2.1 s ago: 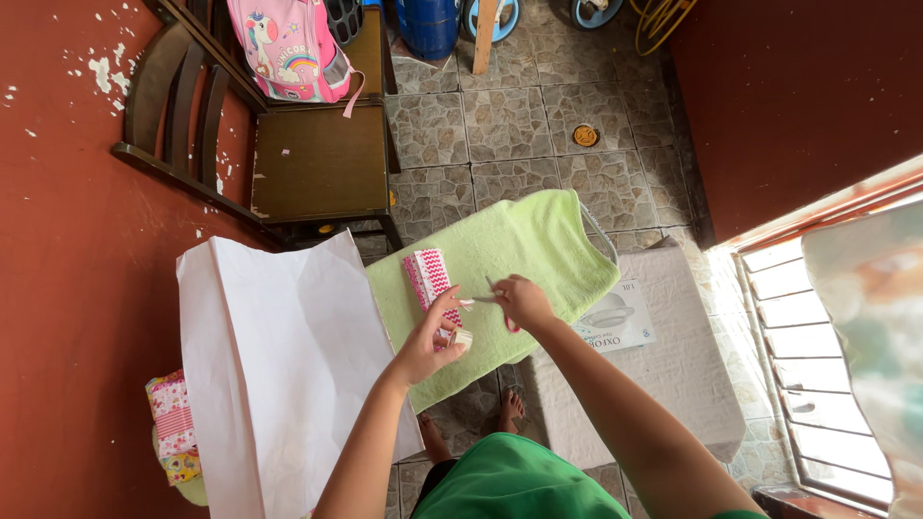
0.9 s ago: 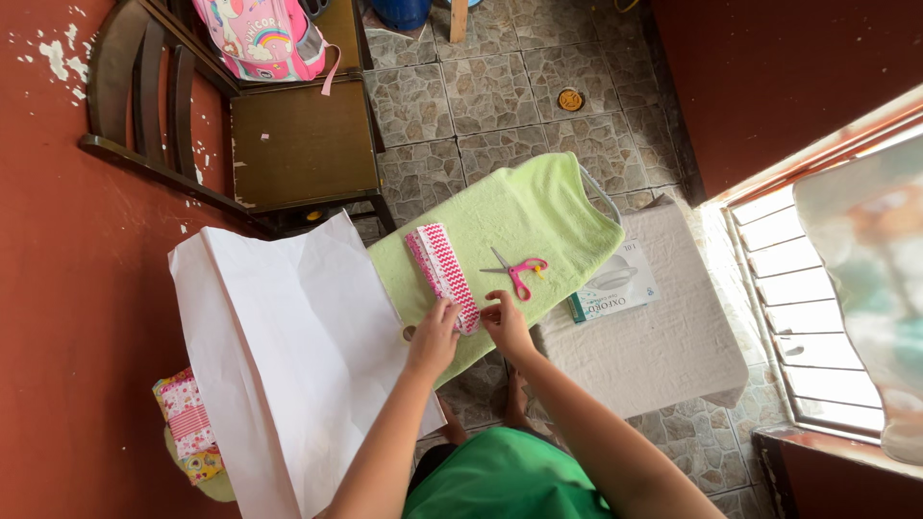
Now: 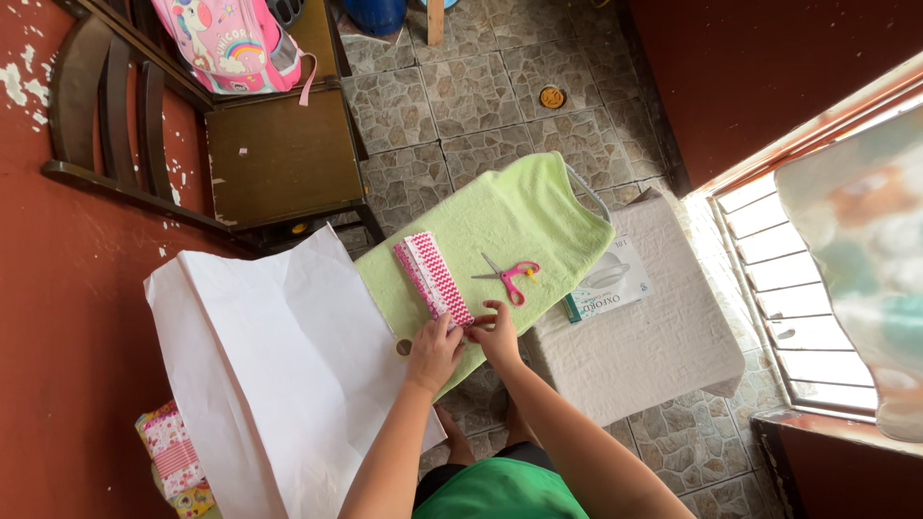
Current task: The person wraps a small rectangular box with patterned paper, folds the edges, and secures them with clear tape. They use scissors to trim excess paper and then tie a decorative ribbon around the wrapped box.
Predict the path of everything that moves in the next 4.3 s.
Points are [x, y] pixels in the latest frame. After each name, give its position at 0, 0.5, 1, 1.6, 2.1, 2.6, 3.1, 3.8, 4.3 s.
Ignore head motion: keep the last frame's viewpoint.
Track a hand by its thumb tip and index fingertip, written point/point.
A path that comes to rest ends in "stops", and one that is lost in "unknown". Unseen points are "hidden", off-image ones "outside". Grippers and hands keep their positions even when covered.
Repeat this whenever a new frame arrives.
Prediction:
right hand: [471, 330]/[486, 305] [479, 332]/[486, 305] [475, 329]/[483, 306] [473, 330]/[476, 304] [465, 333]/[475, 300] [471, 336]/[481, 302] [465, 331]/[468, 297] [480, 324]/[475, 316] [475, 339]/[473, 334]

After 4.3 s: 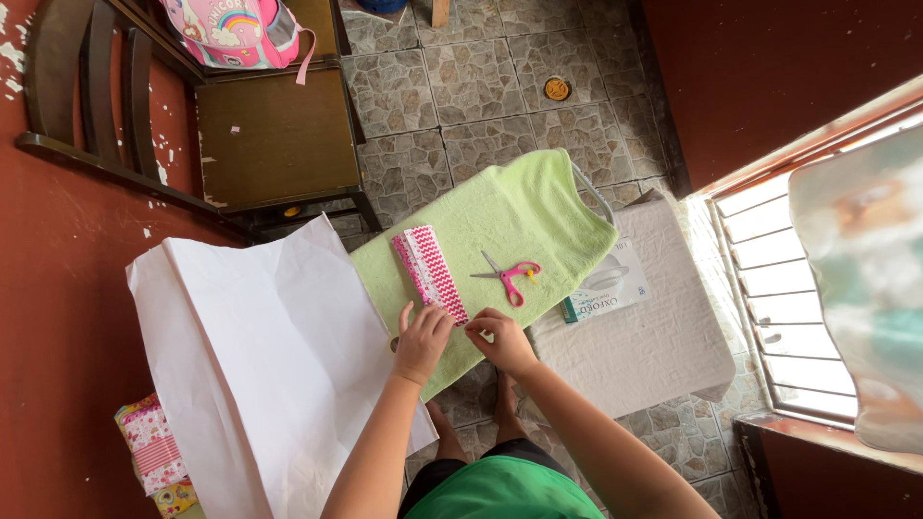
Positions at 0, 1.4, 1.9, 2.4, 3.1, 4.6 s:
box wrapped in pink patterned paper: [430, 277] [428, 274] [426, 274] [423, 270] [429, 281] [463, 284]
left hand: [447, 327]/[449, 319] [445, 327]/[449, 320] [447, 332]/[446, 322] [447, 325]/[446, 311] [429, 289]/[408, 276] [469, 301]/[452, 284]
right hand: [469, 334]/[468, 328] [458, 332]/[460, 327] [456, 325]/[463, 310] [458, 324]/[457, 318] [453, 301]/[454, 279] [474, 303]/[476, 279]

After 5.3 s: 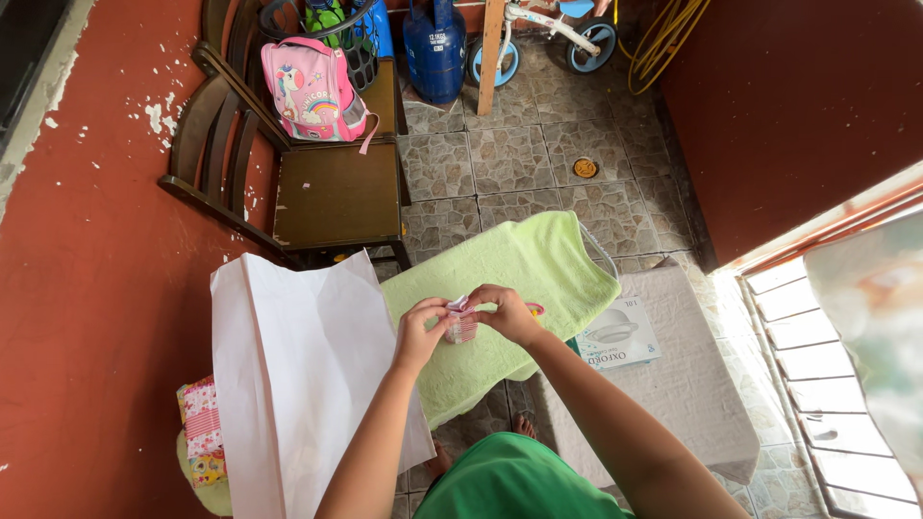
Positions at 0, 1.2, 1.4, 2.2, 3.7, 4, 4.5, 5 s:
box wrapped in pink patterned paper: [460, 321] [453, 315] [456, 315] [451, 292] [448, 318] [450, 319] [452, 320] [452, 327]
left hand: [454, 320]/[450, 314] [443, 299]/[444, 294] [450, 305]/[447, 292] [464, 309]/[444, 284] [435, 300]/[429, 293] [441, 307]/[447, 300] [447, 309]/[445, 289] [446, 310]/[445, 306]
right hand: [469, 321]/[465, 307] [465, 298]/[458, 293] [464, 303]/[457, 290] [454, 286]/[462, 265] [459, 305]/[453, 297] [457, 312]/[455, 296] [463, 309]/[460, 294] [464, 313]/[461, 306]

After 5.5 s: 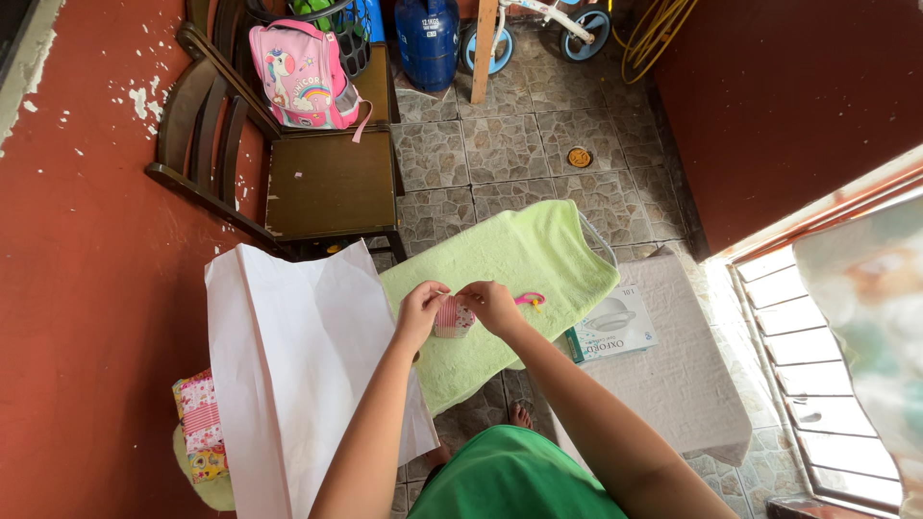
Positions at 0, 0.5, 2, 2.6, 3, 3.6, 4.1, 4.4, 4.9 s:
box wrapped in pink patterned paper: [453, 317] [457, 317] [435, 266] [441, 297] [441, 298] [438, 300] [440, 303] [437, 298] [438, 296]
left hand: [446, 296]/[449, 293] [456, 310]/[454, 294] [437, 303]/[442, 296] [450, 335]/[433, 328] [446, 336]/[437, 333] [452, 360]/[451, 340] [449, 373]/[448, 341] [446, 365]/[447, 342] [422, 359]/[409, 329]
right hand: [461, 300]/[460, 296] [467, 297]/[464, 294] [453, 296]/[449, 285] [459, 335]/[461, 324] [461, 334]/[463, 327] [459, 336]/[458, 327] [478, 360]/[465, 335] [465, 354]/[445, 336] [444, 359]/[431, 332]

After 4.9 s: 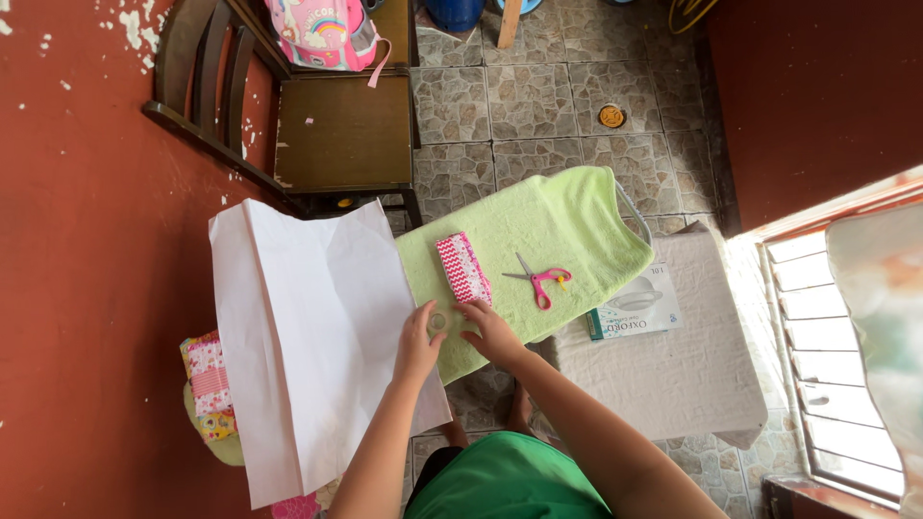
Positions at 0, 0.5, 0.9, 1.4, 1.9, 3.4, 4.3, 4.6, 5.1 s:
pink-handled scissors: [537, 278] [537, 278] [537, 278] [537, 278] [537, 278] [533, 316] [509, 320] stops
roll of clear tape: [436, 323] [443, 320] [449, 319] [434, 324] [446, 332] [467, 317] stops
left hand: [443, 333]/[431, 301] [454, 327]/[444, 310] [458, 327]/[455, 316] [452, 321]/[430, 333] [464, 338]/[469, 313] [477, 328]/[474, 290] [476, 332]/[473, 287] stops
right hand: [466, 336]/[455, 307] [466, 318]/[465, 312] [472, 312]/[472, 308] [465, 311]/[465, 311] [468, 307]/[466, 308] [538, 325]/[538, 325] [516, 333]/[529, 332] stops

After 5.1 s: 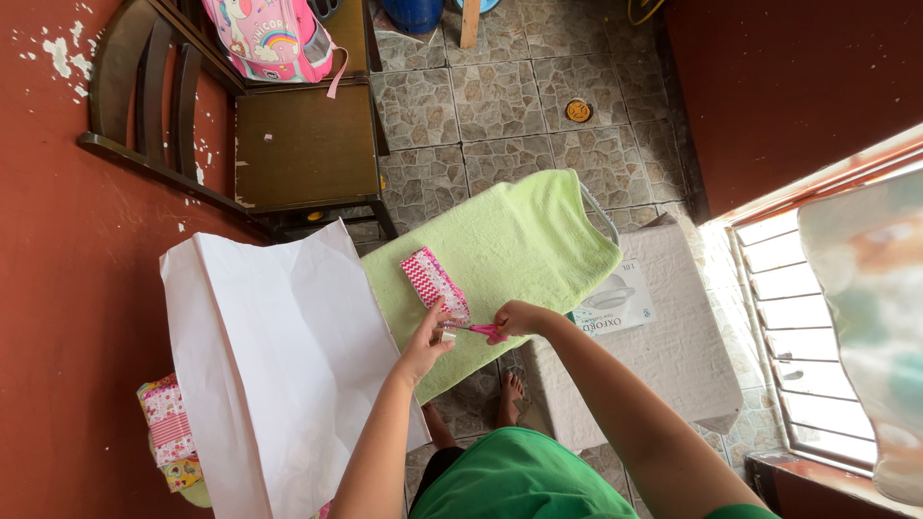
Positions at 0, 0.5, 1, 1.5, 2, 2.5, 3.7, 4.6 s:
box wrapped in pink patterned paper: [436, 287] [437, 287] [436, 287] [431, 286] [436, 288] [432, 289] [436, 289] [417, 265]
pink-handled scissors: [483, 330] [482, 329] [514, 283] stops
roll of clear tape: [446, 336] [447, 333] [446, 334] [443, 339] [442, 340] [428, 356] [434, 357] [411, 348]
left hand: [453, 345]/[442, 297] [454, 344]/[442, 297] [454, 346]/[440, 295] [454, 350]/[441, 299] [455, 350]/[440, 301] [445, 363]/[434, 319] [449, 366]/[438, 322] [425, 278]/[411, 262]
right hand: [490, 344]/[503, 340] [487, 345]/[500, 337] [523, 298]/[531, 287] [454, 316]/[457, 311] [462, 319]/[463, 313] [453, 324]/[457, 318] [464, 306]/[471, 304] [455, 256]/[450, 260]

